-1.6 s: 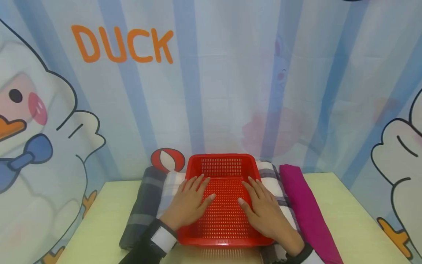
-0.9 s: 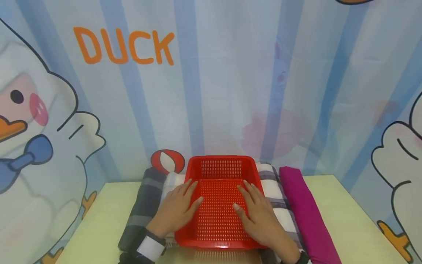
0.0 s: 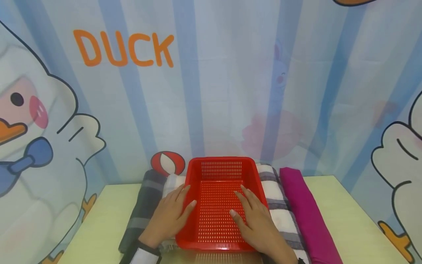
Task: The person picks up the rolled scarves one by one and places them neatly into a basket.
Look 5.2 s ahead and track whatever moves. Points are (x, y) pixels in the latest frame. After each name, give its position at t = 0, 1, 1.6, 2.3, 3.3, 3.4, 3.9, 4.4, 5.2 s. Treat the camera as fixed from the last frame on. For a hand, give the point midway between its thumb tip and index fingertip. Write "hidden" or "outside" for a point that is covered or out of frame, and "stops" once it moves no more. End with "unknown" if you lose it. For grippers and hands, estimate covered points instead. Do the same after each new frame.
left hand: (195, 188) (177, 196) (176, 199) (176, 202) (176, 200) (176, 201) (177, 200) (174, 200) (173, 202)
right hand: (230, 195) (219, 201) (213, 202) (213, 201) unknown

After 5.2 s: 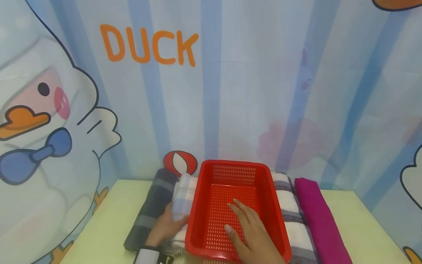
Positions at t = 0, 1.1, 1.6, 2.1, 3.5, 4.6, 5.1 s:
white and light blue plaid rolled scarf: (182, 208) (179, 198) (179, 195) (178, 190) (182, 182) (193, 182) (202, 182)
left hand: (183, 203) (178, 190) (177, 187) (176, 184) (179, 181) (187, 182) (192, 184)
right hand: (224, 207) (214, 207) (215, 207) (215, 206) (226, 198) stops

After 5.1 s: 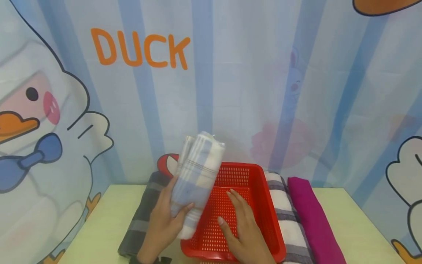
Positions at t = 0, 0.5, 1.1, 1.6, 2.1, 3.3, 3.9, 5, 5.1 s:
white and light blue plaid rolled scarf: (196, 184) (208, 190) (212, 193) (213, 194) (213, 195) (212, 193) (217, 197) (216, 202) (217, 203)
left hand: (187, 186) (197, 188) (202, 189) (202, 189) (203, 189) (200, 186) (205, 188) stops
right hand: (221, 198) (218, 201) (217, 204) (216, 203) (216, 202) (215, 202) (223, 193) (228, 177) (228, 177)

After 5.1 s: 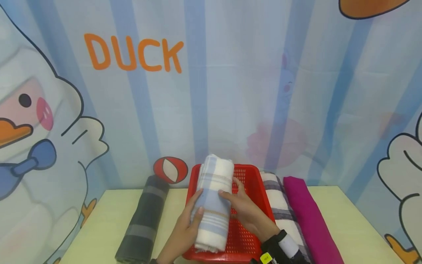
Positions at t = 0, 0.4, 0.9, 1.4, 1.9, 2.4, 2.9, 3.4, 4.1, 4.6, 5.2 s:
white and light blue plaid rolled scarf: (214, 204) (213, 205) (211, 206) (210, 206) (212, 206) (212, 205) (212, 206) (212, 207) (213, 210) (212, 212) (213, 215)
left hand: (203, 193) (203, 194) (202, 197) (202, 197) (203, 198) (203, 199) (203, 200) (203, 201) (204, 203) (205, 204) (207, 206)
right hand: (224, 178) (221, 182) (219, 184) (219, 183) (219, 183) (219, 182) (219, 184) (219, 185) (219, 189) (219, 191) (217, 198)

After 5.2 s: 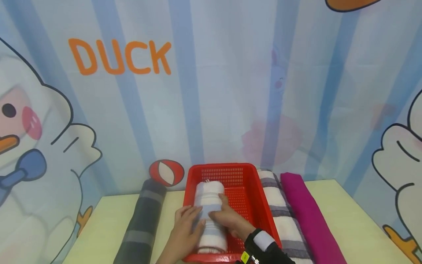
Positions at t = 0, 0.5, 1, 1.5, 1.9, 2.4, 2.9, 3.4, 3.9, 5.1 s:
left hand: (204, 207) (204, 208) (204, 209) (204, 209) (205, 208) (204, 208) (202, 205) (197, 202) (191, 200) (165, 206)
right hand: (214, 198) (213, 201) (213, 203) (213, 203) (210, 202) (209, 195) (212, 193) (206, 198) (202, 202) (187, 203)

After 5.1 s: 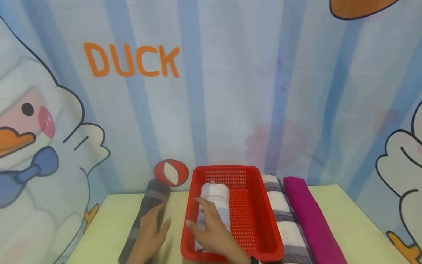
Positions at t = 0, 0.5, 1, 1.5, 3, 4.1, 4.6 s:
dark gray striped rolled scarf: (145, 220) (145, 220) (145, 220) (145, 220) (150, 220) (153, 213) (157, 207)
left hand: (170, 205) (162, 209) (157, 210) (151, 214) (152, 221) (152, 207) (156, 204)
right hand: (191, 202) (184, 204) (178, 204) (176, 205) (176, 204) (177, 204) (174, 201)

